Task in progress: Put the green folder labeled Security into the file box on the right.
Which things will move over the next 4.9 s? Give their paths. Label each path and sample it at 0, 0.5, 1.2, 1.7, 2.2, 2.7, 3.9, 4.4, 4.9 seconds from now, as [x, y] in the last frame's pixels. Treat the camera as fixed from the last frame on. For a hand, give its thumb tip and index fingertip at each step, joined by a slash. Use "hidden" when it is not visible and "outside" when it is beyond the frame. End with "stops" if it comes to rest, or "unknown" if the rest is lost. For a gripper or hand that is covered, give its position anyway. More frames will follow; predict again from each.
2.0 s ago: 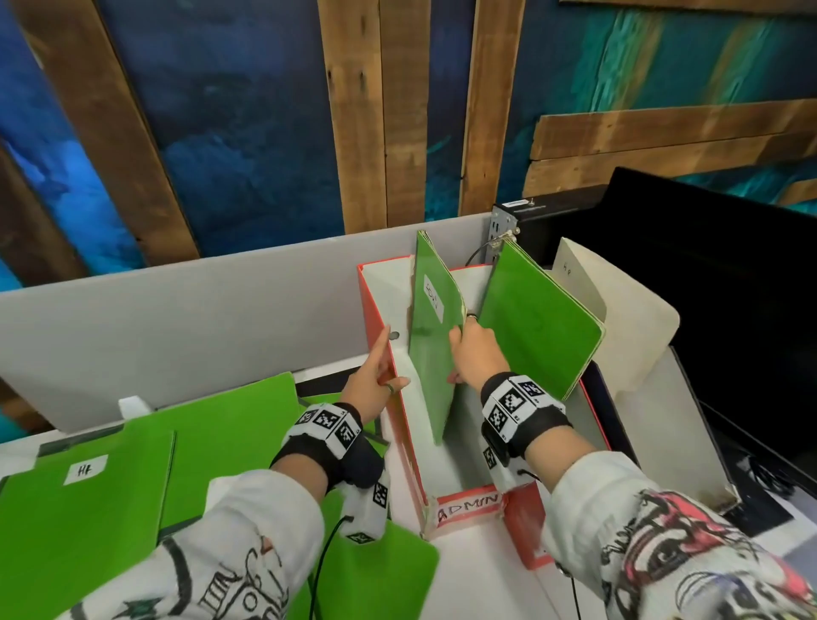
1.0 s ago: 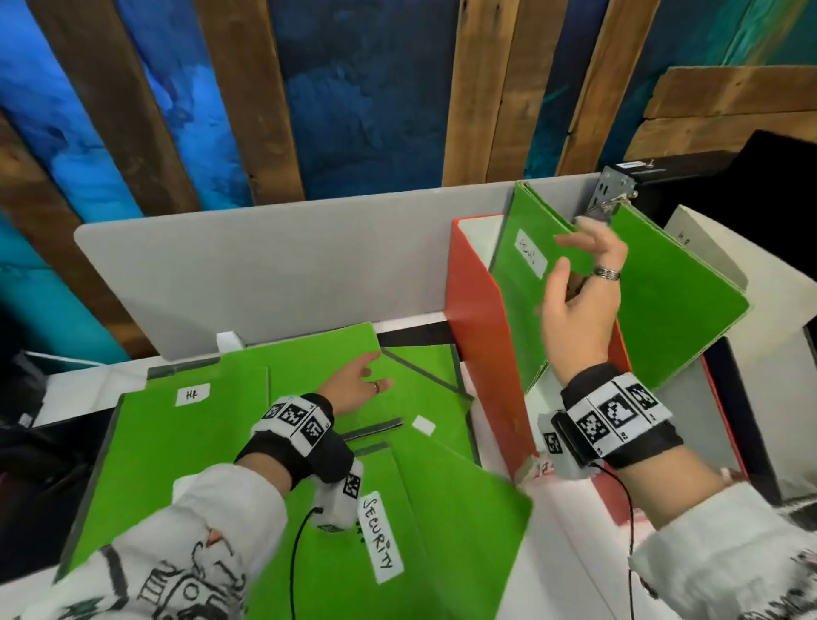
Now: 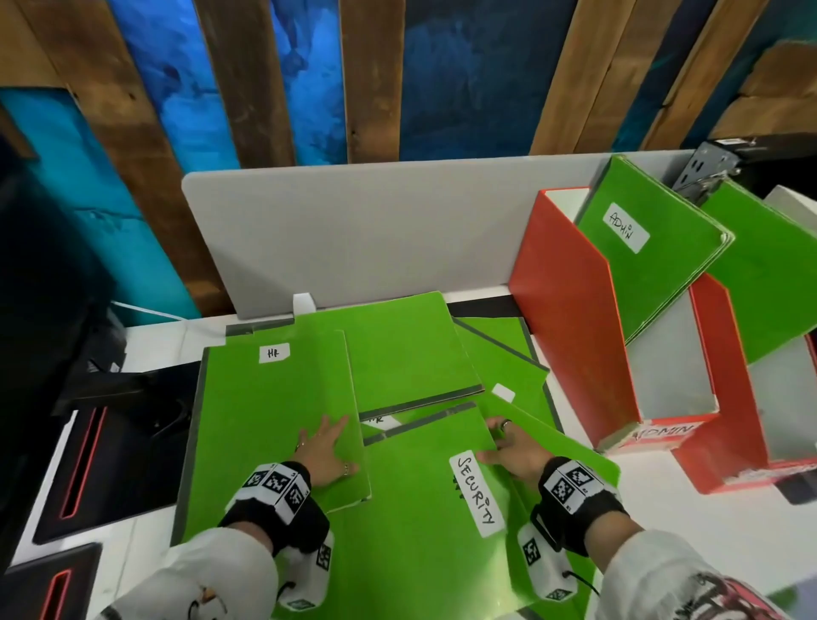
green folder labeled Security: [421, 524] [461, 494] [405, 299] [337, 301] [297, 351] [299, 334] [250, 282] [208, 251] [217, 231]
green folder with small HR label: [274, 422] [274, 422] [274, 422] [274, 422] [274, 422] [274, 422] [274, 422] [277, 453] [412, 404]
green folder labeled Admin: [396, 352] [396, 352] hidden hidden [421, 347] [469, 341] [463, 377] stops
left hand: [360, 467]/[347, 409] [436, 436]/[429, 416] [331, 329]/[296, 295] [264, 326]/[228, 290] [221, 362]/[186, 330] [231, 347]/[193, 321] [173, 292]/[126, 254] [129, 269]/[66, 216] [139, 253]/[82, 209]
right hand: [479, 459]/[477, 431] [520, 394]/[506, 358] [543, 339]/[543, 307] [495, 385]/[491, 374] [455, 372]/[475, 370] [528, 383]/[543, 374] [362, 436]/[369, 425] [331, 448]/[353, 426] [480, 398]/[483, 381]

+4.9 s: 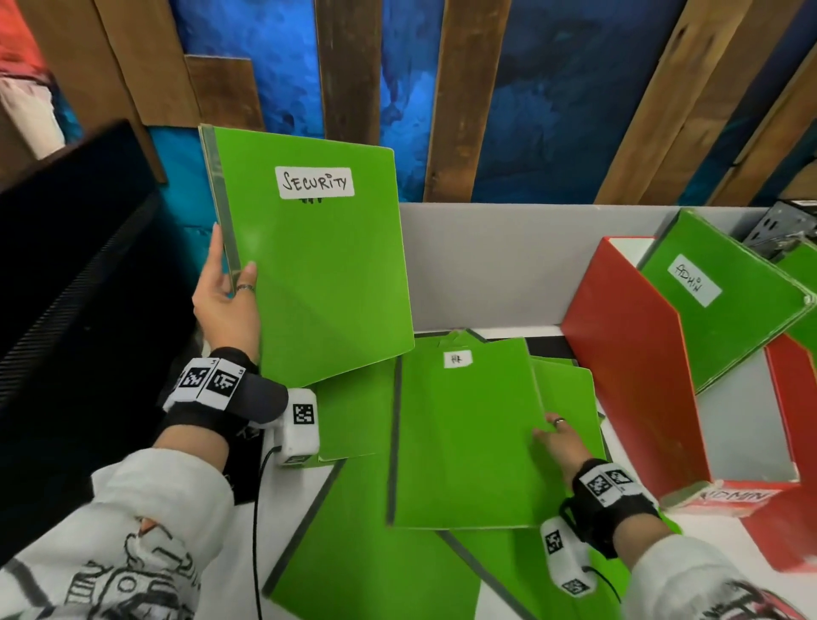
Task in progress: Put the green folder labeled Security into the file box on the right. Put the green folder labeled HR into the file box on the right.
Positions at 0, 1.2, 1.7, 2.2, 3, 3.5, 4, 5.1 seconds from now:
green folder labeled Security: [313, 256] [512, 299] [716, 322] outside outside [814, 346] outside outside
green folder with small HR label: [466, 435] [543, 480] [543, 480] [543, 480] [543, 480] [543, 480] [543, 480] [529, 442]
left hand: [252, 270]/[214, 229] [426, 268]/[412, 218] [609, 252]/[609, 207] [718, 327]/[680, 293] [684, 370]/[682, 313] [682, 371]/[686, 315] [634, 378]/[611, 330] [471, 438]/[445, 389]
right hand: [535, 437]/[537, 420] [613, 324]/[606, 297] outside outside outside outside outside [566, 476]/[584, 429]

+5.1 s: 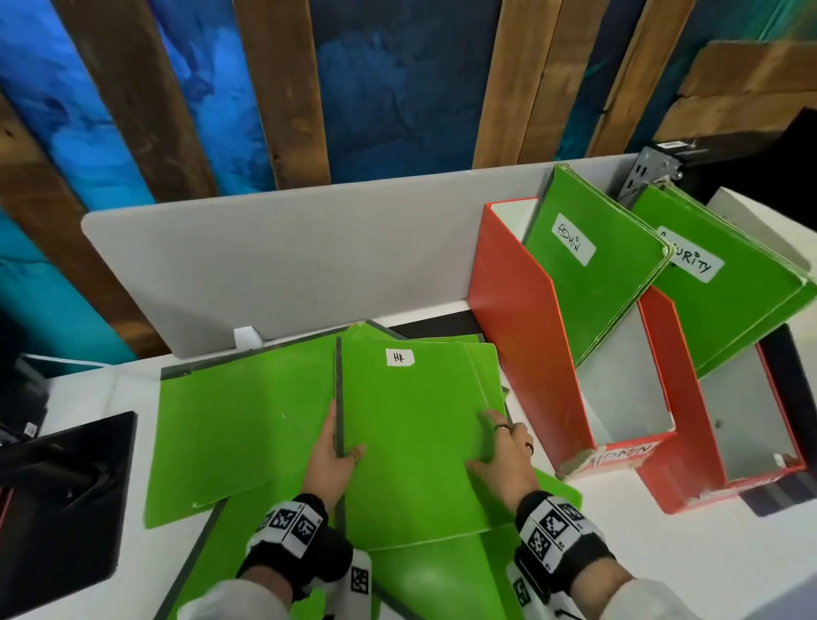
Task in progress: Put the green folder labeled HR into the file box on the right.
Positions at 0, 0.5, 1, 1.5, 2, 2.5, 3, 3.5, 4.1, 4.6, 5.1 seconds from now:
green folder with small HR label: [421, 441] [287, 379] [246, 372] [227, 368] [201, 320] [215, 321] [342, 313] [524, 326] outside outside outside
green folder labeled Admin: [488, 373] [438, 399] [431, 403] [430, 398] [351, 491] [379, 512] stops
left hand: [363, 447]/[333, 398] [226, 408]/[187, 368] [175, 410]/[140, 373] [158, 404]/[116, 367] [131, 370]/[77, 330] [147, 360]/[95, 320] [246, 344]/[218, 294] [411, 318]/[388, 236] [549, 261]/[516, 242] [535, 322]/[514, 291] [537, 325]/[517, 289]
right hand: [467, 465]/[484, 411] [467, 445]/[493, 421] [470, 449]/[510, 423] [477, 435]/[486, 419] [424, 540]/[443, 495] [462, 562]/[477, 542] [462, 343]/[464, 324] [662, 320]/[584, 299] outside outside outside

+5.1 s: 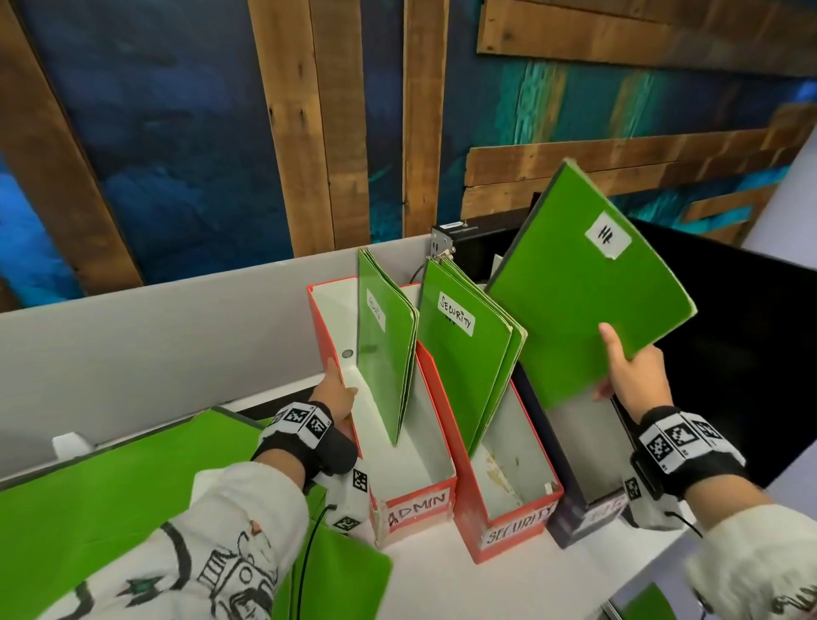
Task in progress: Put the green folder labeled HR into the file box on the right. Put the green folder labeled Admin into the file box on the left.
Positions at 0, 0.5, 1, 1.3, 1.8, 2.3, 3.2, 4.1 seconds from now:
green folder with small HR label: [587, 284] [548, 324] [539, 321] [544, 317] [514, 292] stops
green folder labeled Admin: outside outside outside outside outside outside outside [214, 499]
left hand: [354, 391]/[340, 358] [352, 392]/[331, 357] [352, 393]/[334, 357] [351, 393]/[334, 360] [352, 395]/[341, 368] [262, 428]/[265, 416] [141, 612]/[135, 547] [60, 550]/[53, 515]
right hand: [605, 325]/[597, 386] [563, 361]/[566, 382] [551, 368]/[556, 389] [565, 397]/[566, 361] [574, 344]/[559, 351] [421, 337]/[404, 345] [255, 549]/[274, 518] [219, 544]/[257, 514]

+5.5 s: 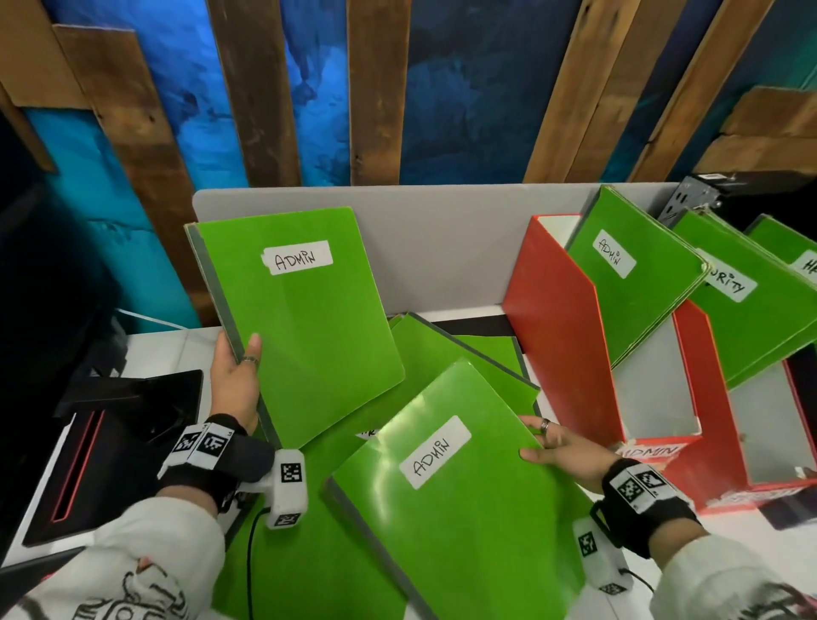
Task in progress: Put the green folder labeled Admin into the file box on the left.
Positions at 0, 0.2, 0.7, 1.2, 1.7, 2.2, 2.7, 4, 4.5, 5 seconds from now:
green folder labeled Admin: [303, 322] [316, 329] [379, 241] [297, 313] [283, 307] [291, 318] [264, 298] [342, 322] [449, 348] [584, 338]
green folder labeled Admin: [466, 499] [450, 476] [407, 380] [309, 319] [300, 310] [305, 323] [280, 300] [355, 330] [451, 360] [582, 345]
green folder with long HR label: [440, 358] [440, 358] [440, 358] [440, 358] [454, 403] [451, 395] [441, 401] [474, 462] stops
left hand: [257, 336]/[250, 314] [255, 336]/[256, 315] [288, 341]/[285, 333] [255, 322]/[231, 301] [240, 317]/[220, 292] [243, 326]/[224, 303] [220, 301]/[197, 284] [285, 327]/[269, 296] [383, 324]/[362, 277] [449, 259]/[479, 268]
right hand: [517, 456]/[511, 415] [508, 419]/[505, 396] [474, 346]/[483, 332] [465, 380]/[462, 371] [490, 437]/[507, 442] [483, 417]/[498, 430] [505, 426]/[510, 413] [467, 356]/[472, 337] [529, 337]/[512, 321] [690, 308]/[657, 277]

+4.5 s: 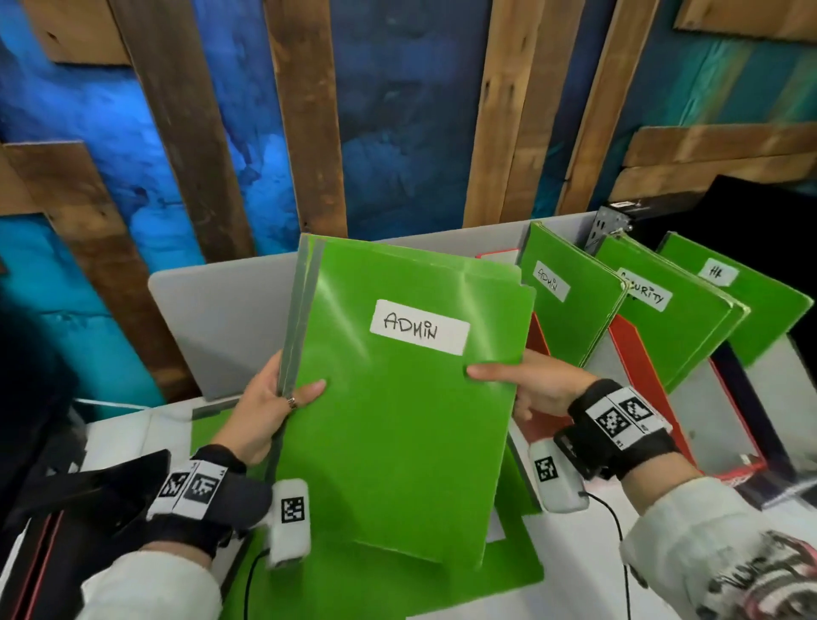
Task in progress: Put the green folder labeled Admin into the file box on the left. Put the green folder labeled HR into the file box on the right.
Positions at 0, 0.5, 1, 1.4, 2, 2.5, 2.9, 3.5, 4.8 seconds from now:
green folder labeled Admin: [398, 396] [520, 368] [726, 171] [640, 302] [581, 319] [568, 309] [569, 301] stops
green folder labeled Admin: [402, 407] [525, 374] [728, 180] [638, 307] [578, 324] [564, 312] [565, 305] stops
green folder with long HR label: [498, 550] [498, 550] [498, 550] [498, 550] [498, 550] [498, 550] [498, 550] [498, 550] [412, 483]
left hand: [333, 383]/[314, 339] [391, 312]/[422, 316] [484, 312]/[497, 307] [559, 358]/[534, 308] [553, 365]/[534, 305] [555, 370]/[537, 312] [556, 369]/[539, 310] [457, 408]/[454, 382] [391, 442]/[375, 397]
right hand: [469, 375]/[456, 361] [595, 331]/[569, 306] [757, 199]/[752, 214] [657, 284]/[649, 288] [580, 343]/[583, 358] [584, 363]/[579, 370] [566, 341]/[567, 332] [592, 288]/[590, 278] [484, 427]/[477, 395]

